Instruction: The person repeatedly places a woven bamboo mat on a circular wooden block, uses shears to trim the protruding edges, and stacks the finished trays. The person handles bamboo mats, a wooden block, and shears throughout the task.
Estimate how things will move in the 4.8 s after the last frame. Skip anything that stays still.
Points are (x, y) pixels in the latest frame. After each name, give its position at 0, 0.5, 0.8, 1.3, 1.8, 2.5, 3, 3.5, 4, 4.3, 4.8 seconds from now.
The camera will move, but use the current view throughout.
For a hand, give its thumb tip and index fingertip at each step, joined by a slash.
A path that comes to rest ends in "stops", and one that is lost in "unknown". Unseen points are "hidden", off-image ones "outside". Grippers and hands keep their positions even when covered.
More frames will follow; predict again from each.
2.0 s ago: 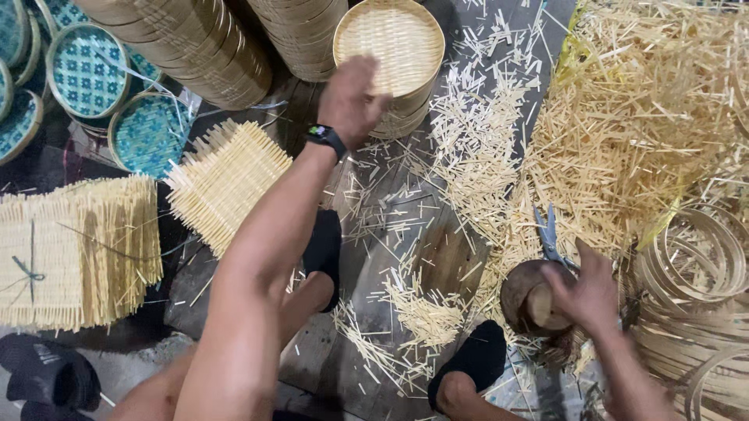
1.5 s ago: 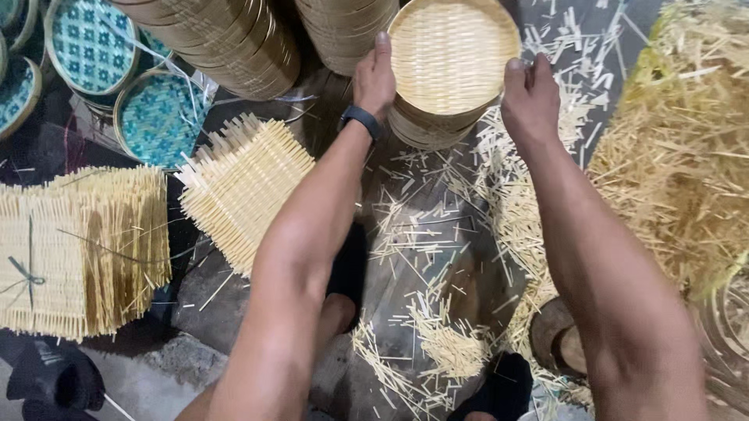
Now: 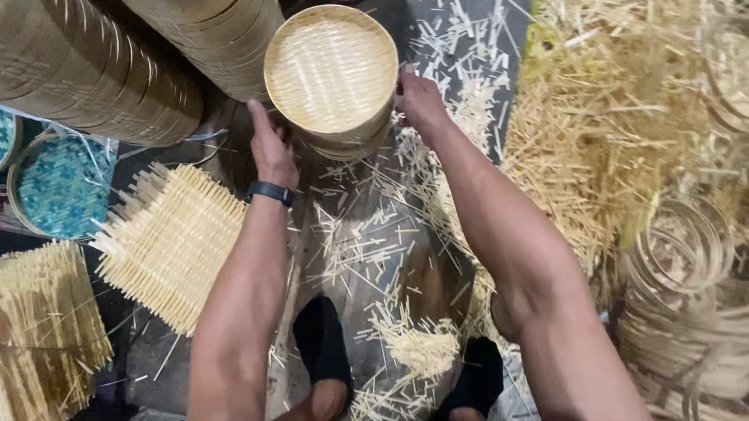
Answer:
round wooden block with knob: (502, 307) (502, 307) (513, 309) (530, 312) (513, 273) (429, 253) (429, 253) (429, 253) hidden hidden hidden
square woven bamboo mat: (170, 243) (170, 243) (170, 243) (170, 243) (170, 243) (170, 243) (238, 204) (198, 229) (423, 302) (418, 296) (417, 295)
square woven bamboo mat: hidden hidden hidden hidden hidden hidden hidden (254, 265) (343, 241) stops
left hand: (249, 104)/(277, 109) (268, 95)/(298, 103) (265, 93)/(291, 101) (359, 191)/(340, 180) (452, 275)/(440, 265) (340, 234)/(330, 205) (281, 263)/(268, 238) (232, 289)/(237, 294) (379, 319)/(360, 300) (371, 300)/(360, 291) (400, 348)/(387, 344)
right hand: (406, 65)/(390, 85) (399, 63)/(384, 86) (398, 72)/(383, 84) (545, 359)/(581, 317) (540, 310)/(565, 283) (467, 368)/(470, 349) (482, 371)/(482, 364) (464, 359)/(461, 363) (463, 320)/(468, 310) (458, 326)/(466, 319) (461, 321)/(473, 314)

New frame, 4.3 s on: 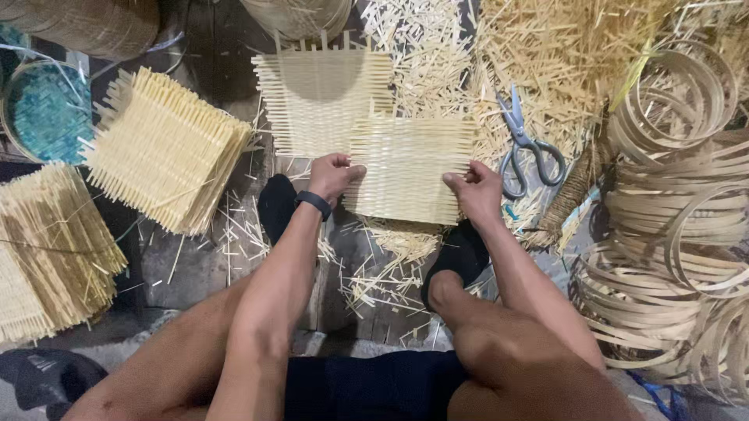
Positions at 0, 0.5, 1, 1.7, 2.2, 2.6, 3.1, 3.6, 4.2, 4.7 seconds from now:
thin bamboo hoop: (714, 237) (714, 237) (714, 237) outside (524, 239) (490, 228) (486, 251) (452, 203) (451, 176) (426, 134)
left hand: (363, 171)/(353, 166) (393, 208)/(383, 210) (389, 208)/(391, 209) (456, 221)/(456, 219) (509, 139)/(508, 158) (453, 153)/(447, 184) (419, 120)/(433, 192) (392, 118)/(394, 153) (370, 105)/(358, 147) (341, 100)/(354, 125)
right hand: (445, 176)/(452, 171) (449, 176)/(461, 169) (500, 184)/(533, 167) outside (568, 318)/(583, 276) (496, 198)/(505, 184) (435, 223)/(431, 196) (548, 139)/(500, 149) (538, 131)/(528, 181) (514, 134)/(503, 136)

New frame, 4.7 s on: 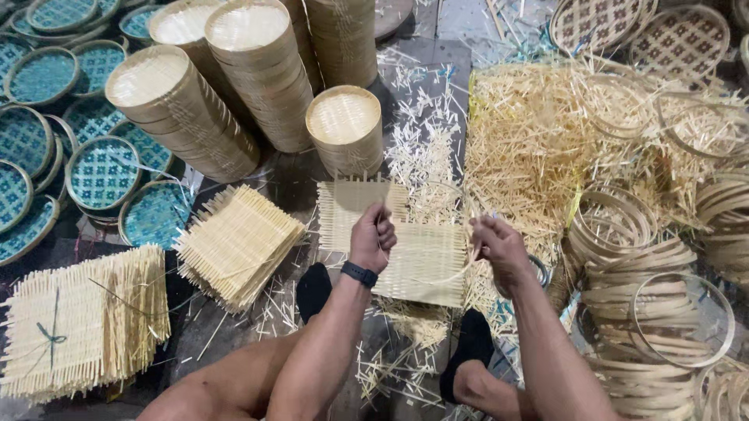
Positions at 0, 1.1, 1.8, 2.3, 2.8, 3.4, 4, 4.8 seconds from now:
square woven bamboo mat: (419, 264) (419, 264) (419, 264) (419, 264) (428, 246) (418, 260) (421, 262) hidden
thin bamboo hoop: (428, 232) (419, 256) (414, 259) (415, 265) (424, 253) (418, 260) (421, 260) hidden
left hand: (379, 200)/(386, 213) (383, 253)/(379, 245) (379, 254)/(374, 248) (382, 251)/(377, 251) (421, 219)/(420, 218) (418, 218)/(417, 220) (428, 225)/(420, 219) (405, 327)/(406, 324)
right hand: (479, 223)/(473, 225) (456, 255)/(460, 252) (450, 254)/(454, 251) (448, 255)/(450, 253) (394, 287)/(400, 250) (428, 215)/(428, 215) (435, 221)/(434, 232) (417, 307)/(419, 265)

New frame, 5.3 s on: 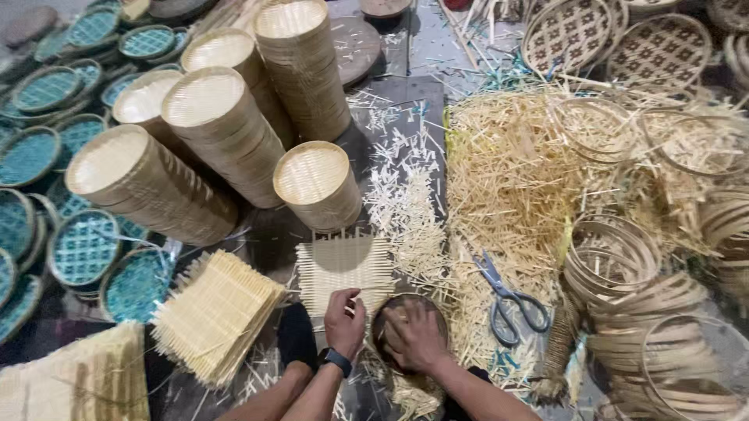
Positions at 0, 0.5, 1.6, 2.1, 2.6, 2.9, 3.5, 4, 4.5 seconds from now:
round wooden block with knob: (410, 333) (416, 322) (421, 308) (420, 307) (423, 317) (420, 313) (421, 316) (418, 318) (419, 322)
blue-grey metal shears: (507, 299) (511, 298) (474, 309) (482, 309) (469, 305) (477, 306) (476, 309) (471, 307) (465, 307)
left hand: (358, 300)/(357, 291) (431, 344)/(416, 292) (439, 333)/(424, 287) (439, 331)/(412, 284) (420, 350)/(435, 301) (440, 336)/(415, 289) (427, 346)/(416, 297) (432, 343)/(415, 293) (423, 346)/(420, 297)
right hand: (386, 349)/(381, 302) (515, 334)/(536, 317) (489, 328)/(506, 323) (484, 325)/(504, 319) (484, 323)/(503, 312) (480, 324)/(498, 307) (488, 326)/(501, 319) (473, 327)/(495, 312) (478, 326)/(490, 311)

